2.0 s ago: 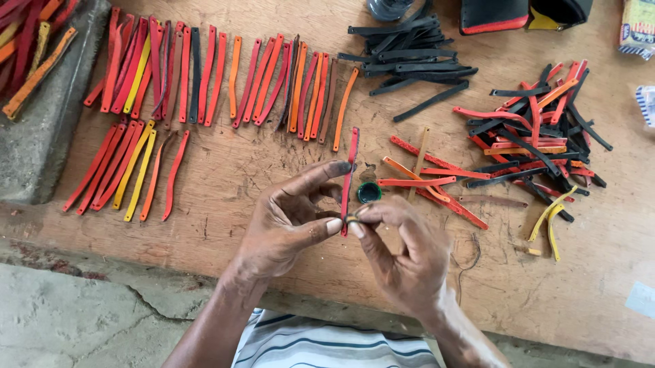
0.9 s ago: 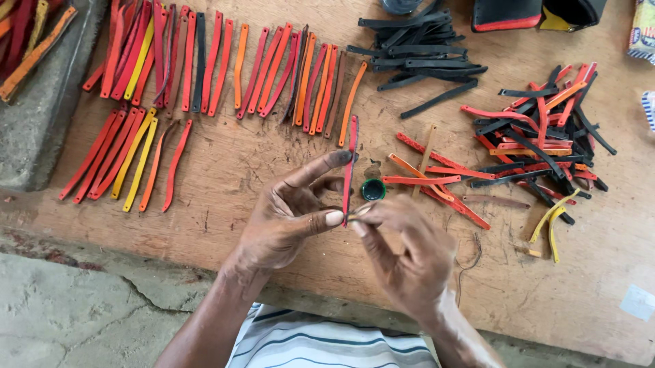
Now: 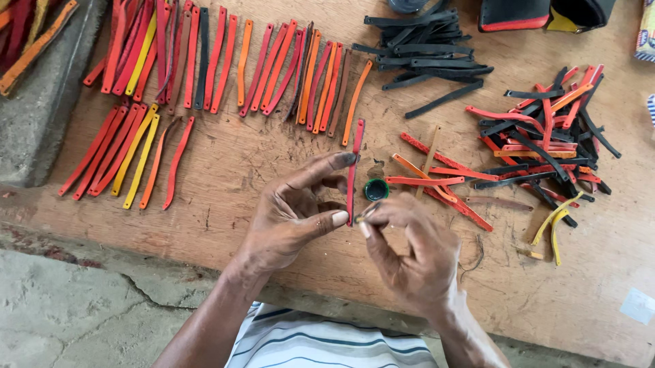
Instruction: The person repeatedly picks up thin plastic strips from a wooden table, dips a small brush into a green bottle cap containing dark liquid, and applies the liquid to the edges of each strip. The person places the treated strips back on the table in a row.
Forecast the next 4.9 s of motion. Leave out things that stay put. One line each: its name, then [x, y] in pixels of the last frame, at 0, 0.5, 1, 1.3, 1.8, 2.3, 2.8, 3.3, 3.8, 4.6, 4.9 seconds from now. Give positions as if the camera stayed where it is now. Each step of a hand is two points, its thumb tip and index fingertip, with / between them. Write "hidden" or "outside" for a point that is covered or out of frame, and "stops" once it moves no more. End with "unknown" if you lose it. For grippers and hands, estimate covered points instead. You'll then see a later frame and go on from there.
dark red strip: [352, 174] [352, 172] [358, 182] [359, 183] [364, 194] [356, 196] [297, 166] [283, 170] [298, 194] [302, 195] [340, 208]
small folded yellowish applicator: [363, 216] [367, 217] [367, 190] [369, 200] [383, 182] [407, 152] [387, 183] [382, 184] [393, 181] [375, 199] [371, 199]
left hand: [347, 219]/[347, 156] [344, 217]/[347, 154] [346, 230]/[358, 165] [345, 233]/[360, 166] [347, 242]/[365, 174] [345, 244]/[349, 175] [302, 204]/[296, 168] [277, 208]/[286, 179] [284, 208]/[297, 186] [296, 199]/[302, 185] [341, 214]/[336, 207]
right hand: [363, 227]/[373, 218] [368, 228]/[381, 219] [366, 202]/[379, 192] [369, 211]/[383, 201] [383, 191]/[401, 181] [413, 161]/[429, 151] [391, 193]/[397, 182] [385, 191]/[389, 175] [398, 187]/[404, 177] [378, 206]/[384, 194] [371, 208]/[381, 188]

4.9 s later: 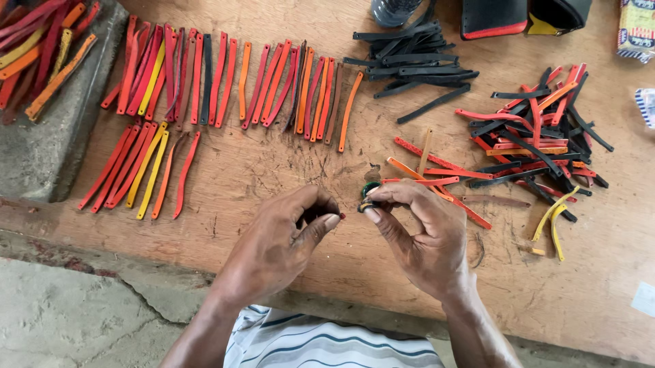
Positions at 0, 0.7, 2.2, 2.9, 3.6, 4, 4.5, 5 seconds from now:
dark red strip: [338, 216] [345, 216] [330, 246] [330, 244] [329, 231] [331, 235] [337, 232] [337, 232]
small folded yellowish applicator: [366, 205] [356, 210] [361, 193] [358, 197] [385, 191] [381, 193] [363, 190] [350, 218]
left hand: [339, 221]/[334, 214] [349, 221]/[348, 217] [338, 209]/[346, 208] [342, 207]/[347, 207] [336, 207]/[324, 192] [337, 216]/[336, 200] [333, 216]/[338, 192] [330, 216]/[334, 189]
right hand: [367, 214]/[376, 195] [360, 217]/[368, 204] [362, 200]/[378, 192] [360, 205]/[375, 196] [386, 200]/[392, 186] [379, 199]/[381, 186] [365, 199]/[377, 186] [352, 224]/[362, 215]

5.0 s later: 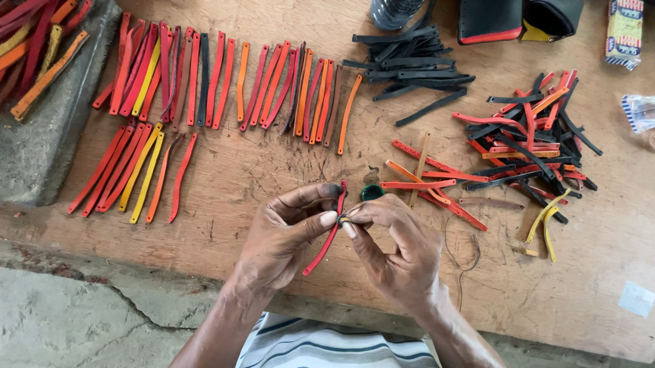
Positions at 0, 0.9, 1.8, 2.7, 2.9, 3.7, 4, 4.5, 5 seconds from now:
dark red strip: [333, 233] [339, 224] [339, 215] [340, 204] [341, 209] [330, 193] [329, 191] [327, 188] [329, 185]
small folded yellowish applicator: [346, 219] [347, 221] [348, 215] [348, 237] [351, 212] [343, 245] [343, 240] [348, 234] [349, 221]
left hand: [326, 218]/[329, 190] [333, 224]/[338, 181] [331, 225]/[332, 172] [335, 237]/[332, 162] [334, 240]/[333, 163] [328, 239]/[319, 149] [330, 237]/[316, 147] [329, 236]/[316, 146] [330, 228]/[313, 143]
right hand: [348, 225]/[358, 216] [348, 228]/[361, 217] [349, 223]/[360, 213] [348, 242]/[360, 231] [353, 225]/[364, 214] [344, 248]/[356, 239] [347, 248]/[357, 237] [351, 243]/[361, 233] [353, 233]/[363, 223]

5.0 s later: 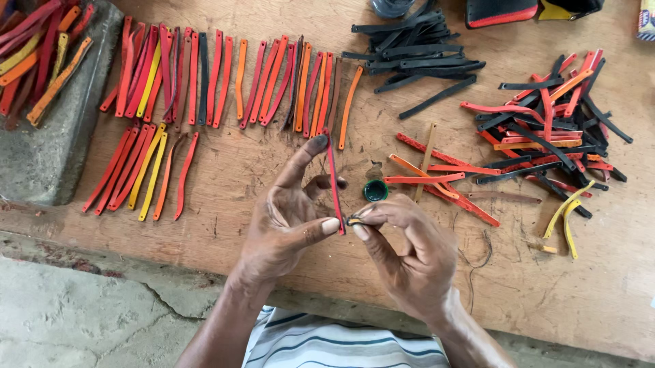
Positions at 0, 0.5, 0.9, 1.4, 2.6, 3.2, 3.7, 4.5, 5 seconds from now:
dark red strip: [334, 183] [345, 199] [358, 221] [299, 206] [228, 184] [189, 165] [209, 171] stops
small folded yellowish applicator: [355, 220] [355, 230] [371, 194] [406, 187] [365, 204] [375, 197] [443, 198] [432, 205] [440, 204]
left hand: [335, 227]/[319, 141] [344, 247]/[337, 153] [354, 270]/[354, 171] [294, 245]/[306, 174] [238, 197]/[182, 158] [200, 177]/[153, 142] [268, 168]/[272, 139] [430, 152]/[443, 131] [455, 138]/[460, 118]
right hand: [360, 231]/[370, 221] [357, 237]/[371, 226] [374, 204]/[388, 190] [409, 197]/[425, 183] [372, 214]/[380, 199] [383, 208]/[391, 193] [445, 208]/[461, 202] [430, 211]/[446, 208] [436, 209]/[452, 208]

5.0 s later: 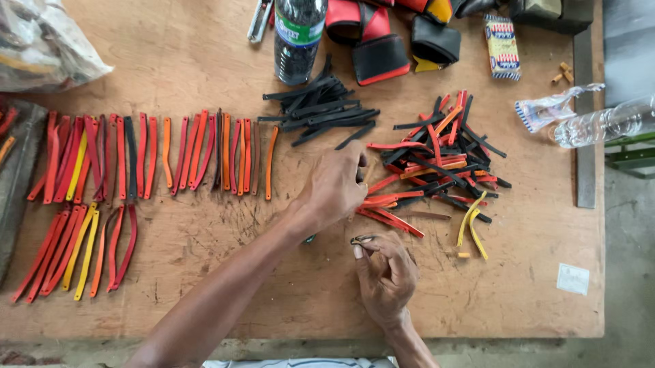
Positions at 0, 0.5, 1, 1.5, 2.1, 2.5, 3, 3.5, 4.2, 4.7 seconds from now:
small folded yellowish applicator: [359, 240] [351, 242] [344, 250] [342, 254] [345, 245] [319, 233] [303, 237] [314, 226] [317, 231] [313, 234]
tan strip: [367, 172] [373, 164] hidden hidden [377, 152] [298, 150] [261, 206] [284, 226] [310, 237] [311, 240]
left hand: [362, 180]/[361, 164] [367, 191]/[367, 188] [356, 200]/[379, 197] [366, 190]/[379, 185] [367, 165]/[365, 161] [288, 144]/[279, 131] [255, 207]/[259, 195] [278, 237]/[273, 223] [297, 253]/[297, 237] [297, 253]/[298, 237]
right hand: [358, 245]/[369, 242] [351, 251]/[360, 248] [344, 258]/[353, 252] [341, 259]/[350, 253] [345, 252]/[352, 247] [324, 239]/[324, 228] [309, 243]/[301, 227] [319, 234]/[319, 225] [322, 236]/[323, 224] [315, 238]/[318, 225]

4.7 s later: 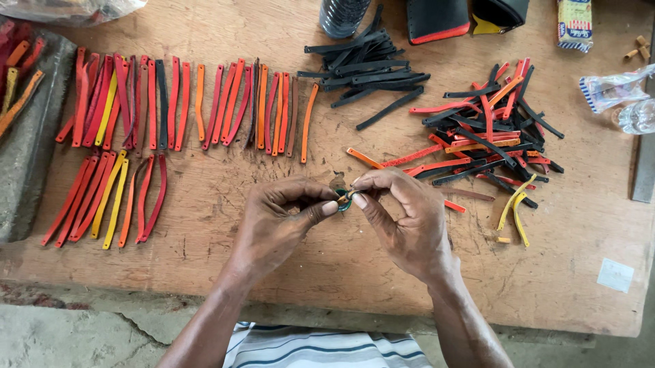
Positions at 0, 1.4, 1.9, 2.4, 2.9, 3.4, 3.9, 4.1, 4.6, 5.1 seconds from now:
small folded yellowish applicator: [354, 192] [343, 209] [348, 194] [349, 201] [349, 196] [347, 194] [328, 215] [332, 202] [334, 177] [349, 195]
tan strip: [343, 199] [330, 234] [331, 235] [333, 237] [331, 232] [325, 224] [320, 219] [323, 225] [323, 231] [308, 216]
left hand: [332, 210]/[334, 194] [325, 206]/[328, 190] [327, 206]/[328, 191] [330, 208]/[333, 193] [327, 204]/[331, 191] [315, 201]/[315, 187] [311, 205]/[310, 182] [313, 208]/[313, 186] [316, 213]/[315, 193] [300, 203]/[301, 185]
right hand: [357, 197]/[362, 183] [345, 217]/[356, 207] [350, 201]/[359, 193] [354, 209]/[363, 199] [351, 207]/[362, 200] [354, 205]/[362, 190] [330, 221]/[339, 211] [334, 215]/[344, 205] [340, 186]/[349, 172] [347, 209]/[350, 199]

